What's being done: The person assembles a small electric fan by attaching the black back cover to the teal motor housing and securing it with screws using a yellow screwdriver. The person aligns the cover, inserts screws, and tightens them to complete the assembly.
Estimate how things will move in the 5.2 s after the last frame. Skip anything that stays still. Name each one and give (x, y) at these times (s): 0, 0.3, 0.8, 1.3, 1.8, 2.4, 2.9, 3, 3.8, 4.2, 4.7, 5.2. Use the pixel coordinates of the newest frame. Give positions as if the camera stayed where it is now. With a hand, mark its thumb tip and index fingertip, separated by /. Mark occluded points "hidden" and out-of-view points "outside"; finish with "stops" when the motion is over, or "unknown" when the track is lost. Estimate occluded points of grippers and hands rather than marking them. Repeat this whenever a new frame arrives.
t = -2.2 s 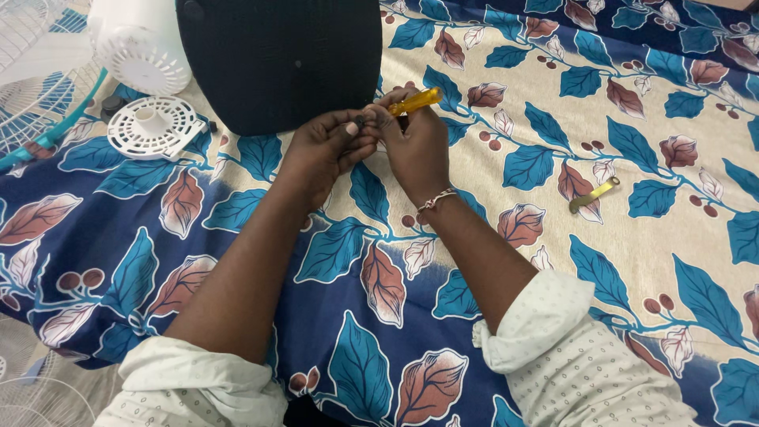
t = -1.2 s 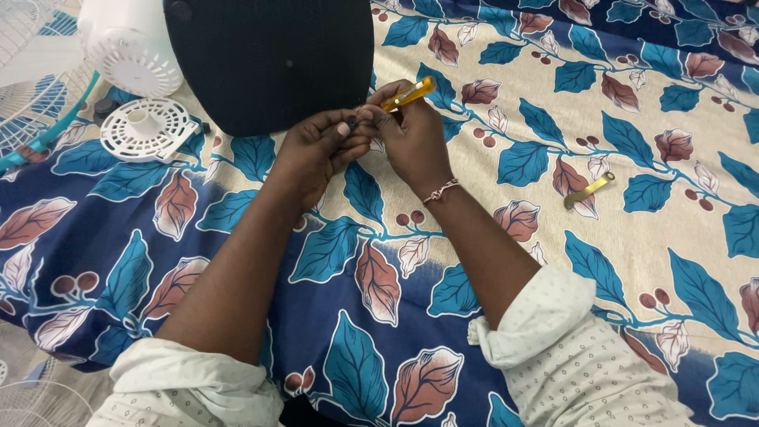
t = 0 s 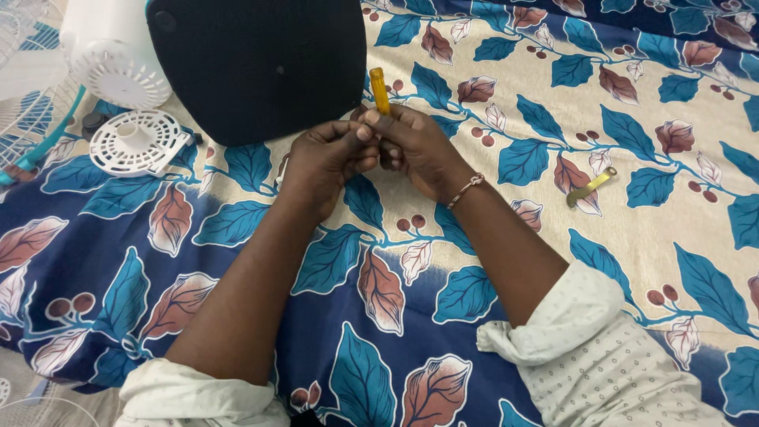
yellow-handled screwdriver: (382, 101) (395, 106) (397, 94) (408, 102) (367, 142) (414, 99) (415, 93) (411, 95) (410, 99) (410, 102) (410, 104) (396, 117)
left hand: (364, 129)/(368, 134) (358, 131)/(371, 135) (352, 123)/(365, 130) (347, 122)/(360, 129) (347, 121)/(360, 126) (358, 129)/(369, 134) (352, 125)/(366, 131) (351, 124)/(364, 129) (348, 121)/(362, 128) (348, 124)/(362, 131) (350, 126)/(362, 131) (345, 120)/(359, 127)
right hand: (376, 114)/(366, 124) (372, 115)/(369, 128) (387, 92)/(370, 111) (375, 109)/(381, 93) (367, 143)/(344, 112) (395, 103)/(394, 90) (392, 100)/(396, 82) (385, 103)/(391, 82) (380, 105)/(387, 96) (384, 102)/(391, 93) (387, 104)/(392, 95) (366, 119)/(369, 114)

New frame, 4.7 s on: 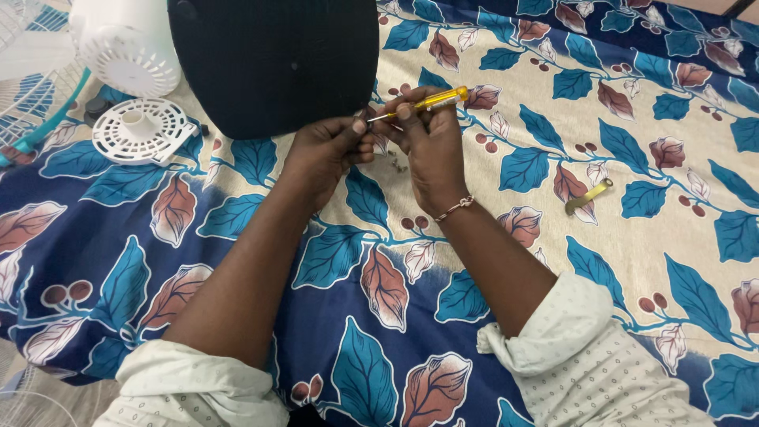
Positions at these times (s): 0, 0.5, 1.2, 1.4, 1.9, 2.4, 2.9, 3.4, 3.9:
yellow-handled screwdriver: (423, 104) (410, 116) (425, 106) (424, 110) (432, 100) (394, 126) (400, 116) (388, 114) (377, 120)
right hand: (401, 103)/(406, 94) (380, 116)/(383, 111) (409, 106)/(411, 101) (412, 110)/(414, 106) (411, 111)/(406, 105) (381, 134)/(389, 119) (377, 130)/(381, 131) (379, 126)/(376, 137) (372, 133)/(375, 115)

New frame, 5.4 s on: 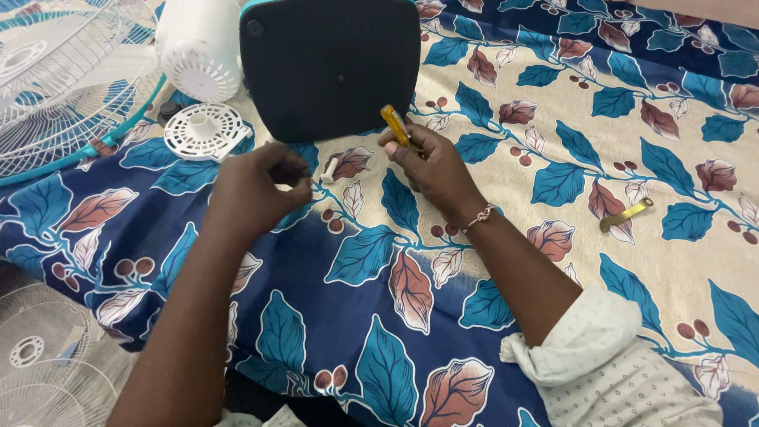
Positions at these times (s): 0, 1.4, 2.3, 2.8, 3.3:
yellow-handled screwdriver: (402, 134) (416, 129) (429, 136) (416, 144) (410, 141)
small dark fan part: hidden (381, 156) (379, 176) stops
left hand: (307, 186)/(300, 169) (372, 153)/(382, 160) (380, 184)/(380, 168) (378, 184)/(381, 170) (380, 185)/(387, 173)
right hand: (385, 148)/(379, 145) (412, 127)/(397, 131) (419, 135)/(421, 121) (403, 148)/(404, 139) (397, 150)/(401, 138)

